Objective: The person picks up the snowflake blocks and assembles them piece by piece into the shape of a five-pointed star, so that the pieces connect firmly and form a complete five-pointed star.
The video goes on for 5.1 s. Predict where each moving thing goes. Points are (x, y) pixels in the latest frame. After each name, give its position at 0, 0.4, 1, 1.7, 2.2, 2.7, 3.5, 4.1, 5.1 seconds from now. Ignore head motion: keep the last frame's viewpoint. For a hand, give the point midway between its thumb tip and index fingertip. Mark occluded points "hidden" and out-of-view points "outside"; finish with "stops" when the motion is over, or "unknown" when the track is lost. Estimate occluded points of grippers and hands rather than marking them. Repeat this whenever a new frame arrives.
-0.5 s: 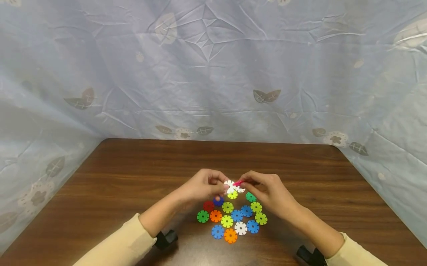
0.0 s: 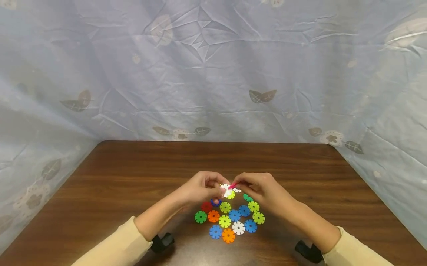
white snowflake block: (225, 190) (222, 184) (222, 181) (223, 179) (224, 180) (224, 182) (220, 175) (209, 172) hidden
pink snowflake block: (233, 186) (228, 176) (226, 173) (227, 172) (230, 173) (231, 174) (227, 168) (214, 165) (215, 168)
dark green snowflake block: (248, 197) (248, 197) (248, 195) (239, 179) (236, 179) (232, 182) (226, 175) (216, 170) (220, 173)
left hand: (226, 188) (221, 184) (218, 182) (220, 180) (222, 182) (222, 182) (222, 176) (210, 173) (218, 186)
right hand: (236, 186) (247, 193) (247, 191) (240, 178) (237, 177) (235, 179) (229, 173) (252, 193) (254, 208)

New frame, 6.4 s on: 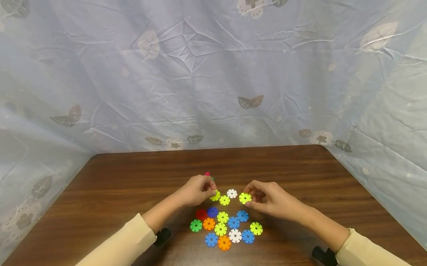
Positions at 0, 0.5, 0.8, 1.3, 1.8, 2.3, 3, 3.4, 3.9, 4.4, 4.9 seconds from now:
neon yellow snowflake block: (216, 195) (222, 196) (222, 196) (223, 187) (221, 189) (220, 186) (217, 185) (212, 184) (211, 184) (215, 186) (216, 187)
neon yellow snowflake block: (245, 198) (236, 194) (234, 194) (233, 189) (230, 190) (227, 187) (226, 182) (221, 180) (220, 180) (224, 180) (226, 182)
light blue snowflake block: (242, 216) (242, 216) (242, 216) (242, 216) (242, 216) (242, 216) (242, 216) (242, 216) (239, 207) (229, 190) (226, 190)
left hand: (214, 193) (220, 193) (221, 192) (221, 188) (221, 187) (220, 184) (220, 185) (215, 184) (214, 183) (217, 185) (218, 187)
right hand: (244, 199) (236, 195) (234, 196) (232, 190) (230, 191) (227, 188) (235, 186) (240, 214) (238, 208) (228, 192) (228, 190)

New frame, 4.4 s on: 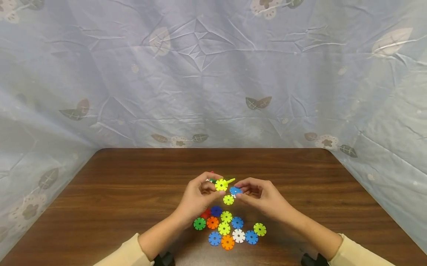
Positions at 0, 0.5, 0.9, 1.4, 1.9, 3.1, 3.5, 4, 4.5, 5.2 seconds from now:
neon yellow snowflake block: (222, 185) (223, 187) (224, 188) (222, 186) (226, 183) (234, 178) (231, 180) stops
neon yellow snowflake block: (231, 180) (233, 182) (234, 184) (232, 182) (233, 176) stops
light blue snowflake block: (236, 191) (233, 190) (232, 191) (228, 189) (231, 184) (238, 176) stops
neon yellow snowflake block: (228, 199) (228, 199) (228, 199) (228, 199) (228, 199) (228, 199) (230, 200) (226, 198) (227, 189) (226, 189)
neon yellow snowflake block: (260, 229) (260, 229) (260, 229) (260, 229) (260, 229) (262, 229) (262, 224) (255, 216) (248, 193) (237, 190)
left hand: (223, 185) (224, 187) (225, 188) (224, 185) (227, 184) (231, 180) (228, 203) (227, 195) (225, 187) (224, 189)
right hand: (235, 192) (234, 190) (234, 191) (229, 189) (233, 184) (259, 229) (259, 224) (254, 215) (247, 192) (237, 189)

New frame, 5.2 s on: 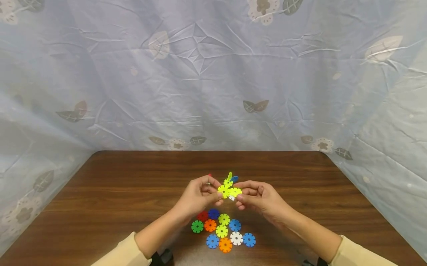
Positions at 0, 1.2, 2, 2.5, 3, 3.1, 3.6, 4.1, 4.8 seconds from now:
neon yellow snowflake block: (224, 191) (227, 185) (217, 183) (221, 188) (225, 191) stops
neon yellow snowflake block: (235, 192) (236, 183) (226, 178) (228, 183) (233, 183) (233, 183) (233, 183) (234, 184) (233, 187)
light blue snowflake block: (249, 239) (249, 239) (251, 239) (245, 199) (238, 193) (238, 193) (235, 193) (234, 192) (231, 194)
left hand: (222, 191) (227, 184) (216, 183) (221, 188) (224, 191) stops
right hand: (235, 191) (238, 186) (247, 238) (241, 199) (236, 193) (236, 193) (235, 193) (234, 192) (230, 195)

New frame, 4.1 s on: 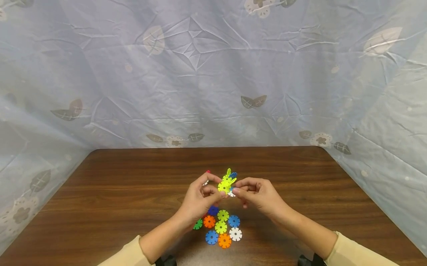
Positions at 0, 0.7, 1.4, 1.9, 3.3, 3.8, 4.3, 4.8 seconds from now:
neon yellow snowflake block: (224, 188) (222, 189) (222, 189) (220, 186) (194, 175) stops
neon yellow snowflake block: (232, 181) (231, 184) (230, 183) (227, 181) (195, 169) stops
light blue snowflake block: (232, 189) (229, 191) hidden hidden (200, 172) stops
red snowflake block: (203, 214) (203, 214) (203, 214) (203, 214) (203, 214) (202, 212) (203, 204) (219, 198)
light blue snowflake block: (234, 221) (234, 221) (234, 221) (234, 221) (234, 221) (237, 221) (236, 208) (234, 196)
left hand: (223, 188) (222, 190) (223, 188) (222, 187) (194, 189) (203, 213) (205, 204) (221, 199)
right hand: (232, 189) (228, 192) (228, 190) (226, 189) (233, 220) (233, 222) (233, 208) (230, 196)

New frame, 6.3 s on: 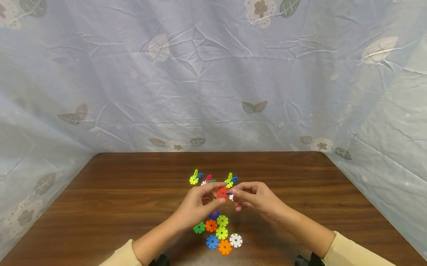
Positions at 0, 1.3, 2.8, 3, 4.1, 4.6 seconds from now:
red snowflake block: (223, 194) (211, 188) (218, 193) (219, 191) (194, 190) (193, 197)
light blue snowflake block: (230, 193) (220, 186) (228, 191) (228, 189) (200, 186) (198, 189)
white snowflake block: (236, 240) (235, 212) (225, 197) (225, 195) (202, 192) (200, 193)
left hand: (226, 192) (215, 187) (224, 194) (226, 191) (197, 191) (191, 199)
right hand: (230, 193) (233, 213) (226, 199) (227, 196) (240, 202) (235, 199)

